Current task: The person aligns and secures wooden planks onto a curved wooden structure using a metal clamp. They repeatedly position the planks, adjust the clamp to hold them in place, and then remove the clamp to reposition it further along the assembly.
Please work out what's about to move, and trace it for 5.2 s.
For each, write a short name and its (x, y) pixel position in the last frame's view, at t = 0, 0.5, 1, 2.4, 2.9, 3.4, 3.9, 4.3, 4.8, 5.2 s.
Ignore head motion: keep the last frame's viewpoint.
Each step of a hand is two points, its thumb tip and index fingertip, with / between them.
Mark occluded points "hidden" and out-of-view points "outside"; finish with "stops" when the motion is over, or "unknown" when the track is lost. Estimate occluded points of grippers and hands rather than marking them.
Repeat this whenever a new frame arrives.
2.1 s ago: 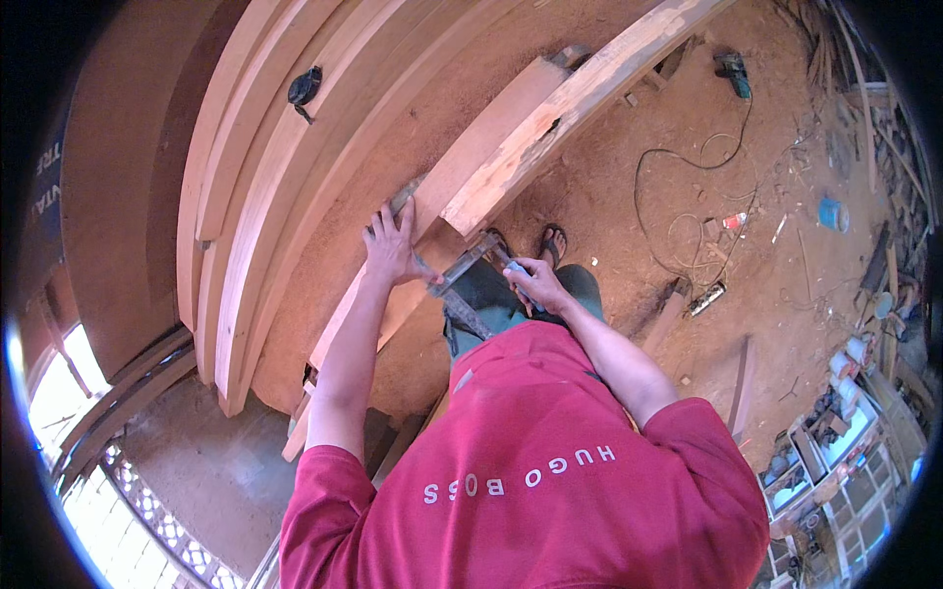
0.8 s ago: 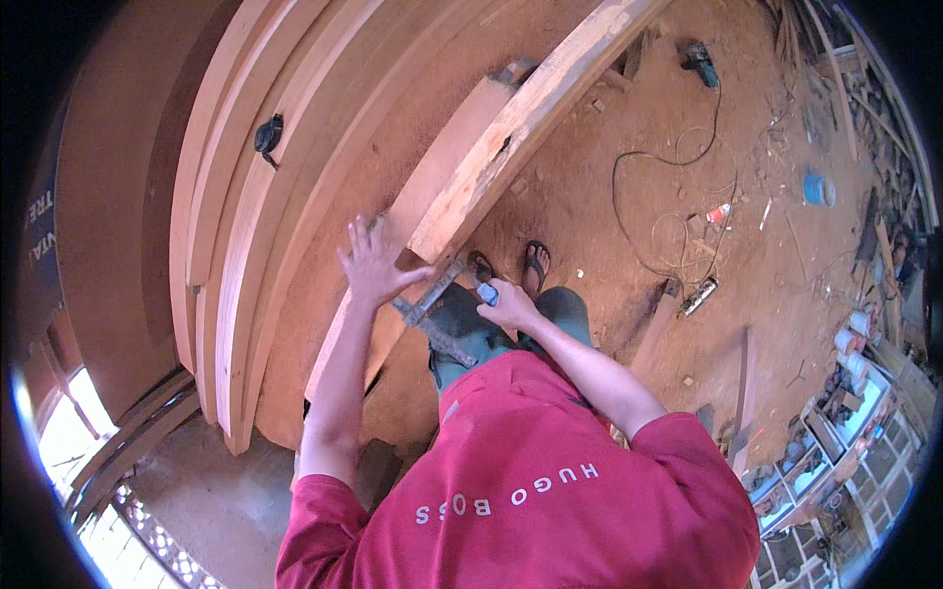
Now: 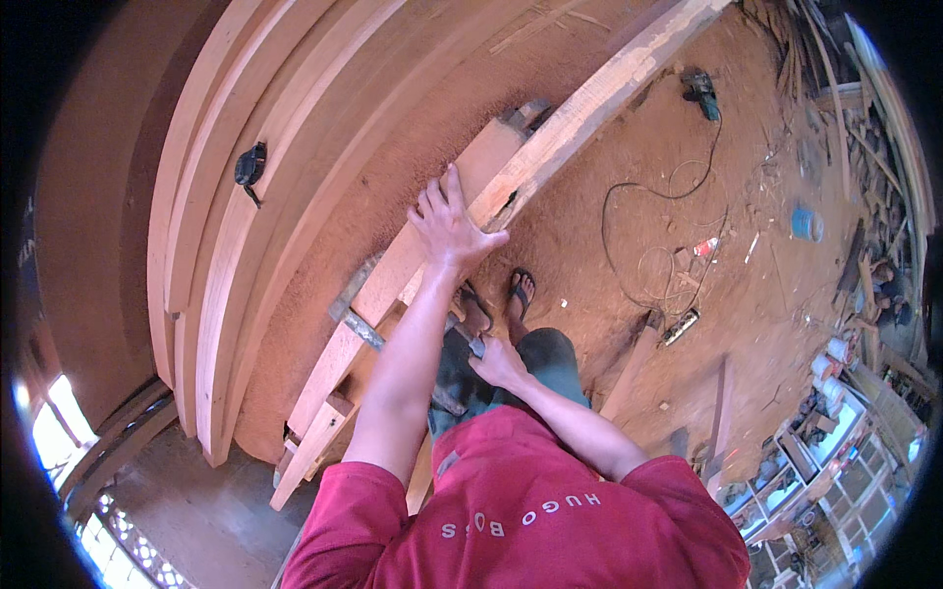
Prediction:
metal F-clamp with blue handle: (449, 336) (383, 348) (384, 351) (395, 360) stops
smooth wooden plank with mitred ends: (398, 265) (398, 265) (398, 265) (398, 265) (398, 265) (398, 265) (398, 265) (418, 254) (420, 255) (398, 280)
left hand: (500, 235)/(448, 166) (507, 236)/(452, 164) (508, 239)/(453, 169) (485, 254)/(440, 209) (363, 252)/(318, 251) (391, 238)/(354, 239) (401, 234)/(399, 246) (404, 233)/(401, 244) (405, 234)/(401, 245) (420, 224)/(395, 223)
right hand: (471, 358)/(481, 346) (479, 354)/(486, 348) (480, 364)/(493, 348) (610, 314)/(615, 305) (579, 161)/(575, 153) (615, 184)/(610, 174) (554, 182)/(477, 133) (560, 189)/(477, 139) (561, 185)/(477, 143) (540, 147)/(510, 105)

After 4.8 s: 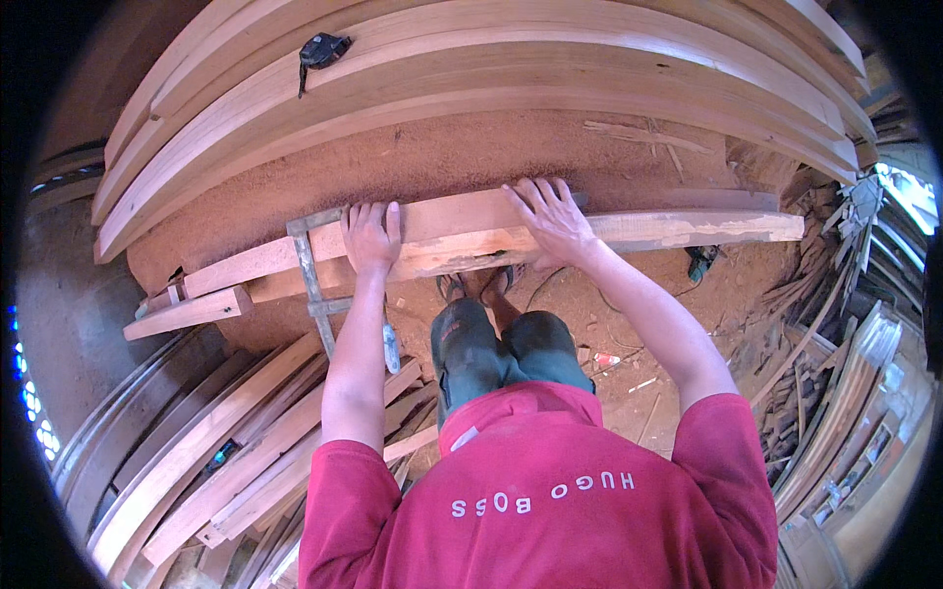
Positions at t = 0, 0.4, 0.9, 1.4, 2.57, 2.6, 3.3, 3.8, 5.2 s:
smooth wooden plank with mitred ends: (392, 227) (360, 233) stops
left hand: (395, 206)/(384, 208) (413, 210)/(394, 192) (457, 206)/(435, 192) (460, 213)/(435, 198) stops
right hand: (540, 263)/(509, 186) (550, 231)/(560, 185) (621, 197)/(633, 189) (624, 204)/(630, 206) stops

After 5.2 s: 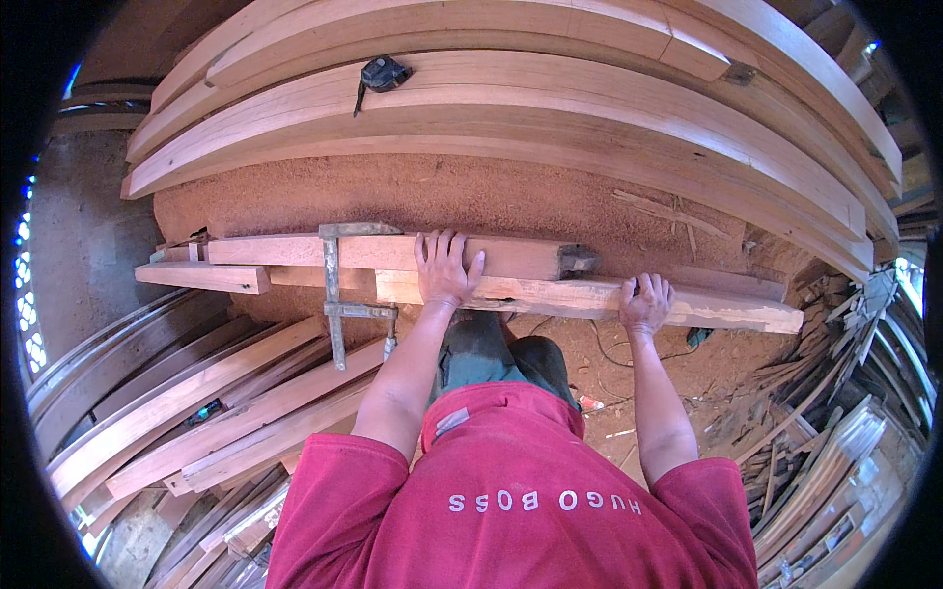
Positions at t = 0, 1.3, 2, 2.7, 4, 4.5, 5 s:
metal F-clamp with blue handle: (334, 306) (334, 306) (341, 304) (343, 296) (284, 224) (260, 226) (242, 120)
left hand: (483, 256)/(463, 235) (484, 253)/(464, 232) (343, 307)/(334, 294) (352, 298)/(352, 306) (275, 215)/(286, 232) (267, 219)/(284, 232) (238, 113)/(252, 133)
right hand: (633, 280)/(638, 283) (640, 276)/(649, 269) (383, 346)/(384, 338) (391, 335)/(407, 334) (389, 316)/(396, 305) (475, 397)/(484, 396) (465, 397)/(476, 390)

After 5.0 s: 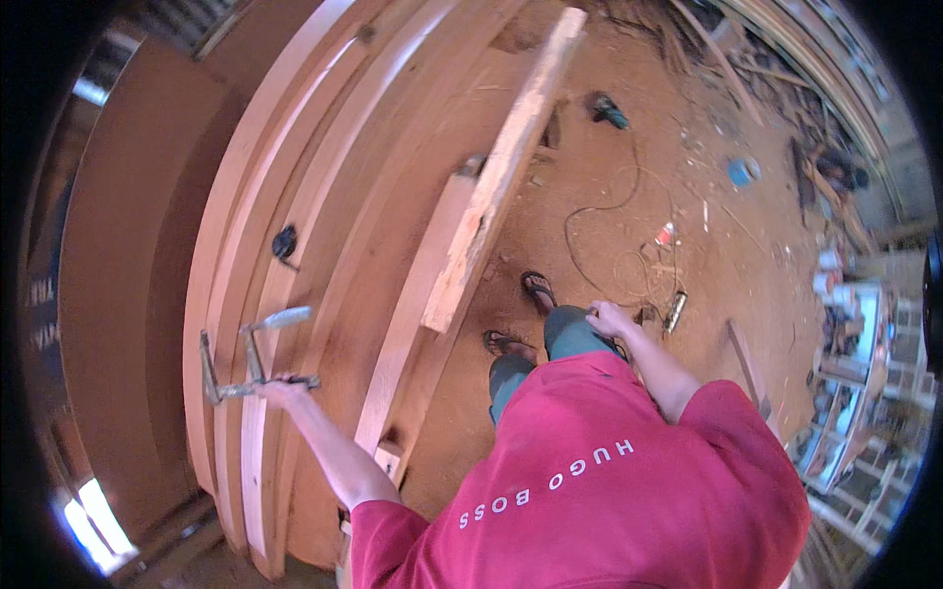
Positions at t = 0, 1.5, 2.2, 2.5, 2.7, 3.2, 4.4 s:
metal F-clamp with blue handle: (253, 375) (237, 346) stops
smooth wooden plank with mitred ends: (413, 306) (413, 306) (411, 316) (407, 321) (405, 323) (363, 314) (312, 181)
left hand: (249, 382)/(270, 381) (429, 365)/(385, 358) (416, 365)/(384, 350) (414, 366)/(384, 348) (412, 364)/(381, 344) (373, 373)/(343, 347) (128, 361)/(135, 349)
right hand: (587, 319)/(587, 309) (554, 283)/(554, 276) (549, 286)/(551, 280) (543, 297)/(546, 289) (545, 306)/(550, 301) (528, 287)/(530, 282) (433, 133)/(421, 107)

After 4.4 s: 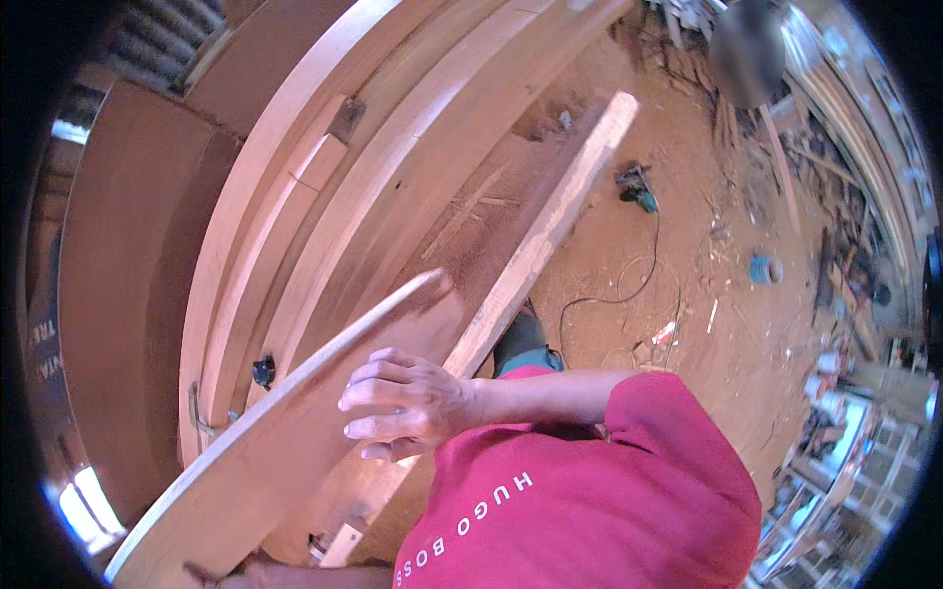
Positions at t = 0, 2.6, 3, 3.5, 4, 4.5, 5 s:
smooth wooden plank with mitred ends: (273, 449) (436, 316) (453, 320) (464, 324) (449, 326) (464, 316) (457, 328)
left hand: (188, 570)/(173, 532) (413, 341)/(430, 343) (442, 332)/(460, 340) (456, 320)/(473, 337) (375, 435)/(374, 457) (385, 437)/(394, 444) (385, 440)/(397, 446)
right hand: (372, 454)/(358, 432) (476, 233)/(486, 227) (479, 246)/(496, 232) (474, 256)/(488, 237) (476, 250)/(485, 237) (493, 237)/(497, 224) (485, 241)/(497, 215)

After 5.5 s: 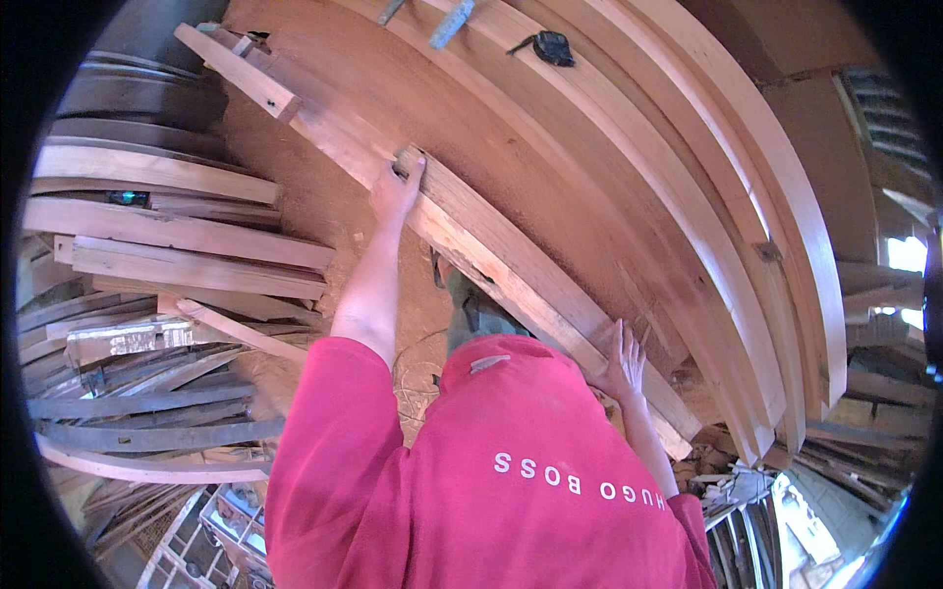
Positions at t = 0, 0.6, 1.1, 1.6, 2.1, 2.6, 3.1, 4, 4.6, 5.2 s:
metal F-clamp with blue handle: (427, 15) (427, 15) (427, 15) (427, 15) (427, 15) (427, 15) (427, 15) (427, 15) (427, 15) outside
smooth wooden plank with mitred ends: (533, 271) (525, 270) (522, 279) (516, 283) (530, 296) (539, 312) (543, 322) (534, 310) (533, 280) (546, 295)
left hand: (423, 161)/(396, 163) (421, 161)/(390, 162) (404, 166)/(385, 177) (386, 167)/(374, 178) (380, 164)/(366, 174) (371, 163)/(355, 170) (367, 162)/(351, 167) (363, 168)/(357, 167) (396, 104)/(381, 107) outside
right hand: (579, 374)/(623, 322) (582, 379)/(609, 322) (580, 372)/(617, 329) (601, 345)/(610, 338) (605, 342)/(607, 340) (604, 349)/(608, 346) (603, 356)/(618, 352) (595, 342)/(603, 337) (553, 313)/(559, 314) (474, 352)/(478, 352)

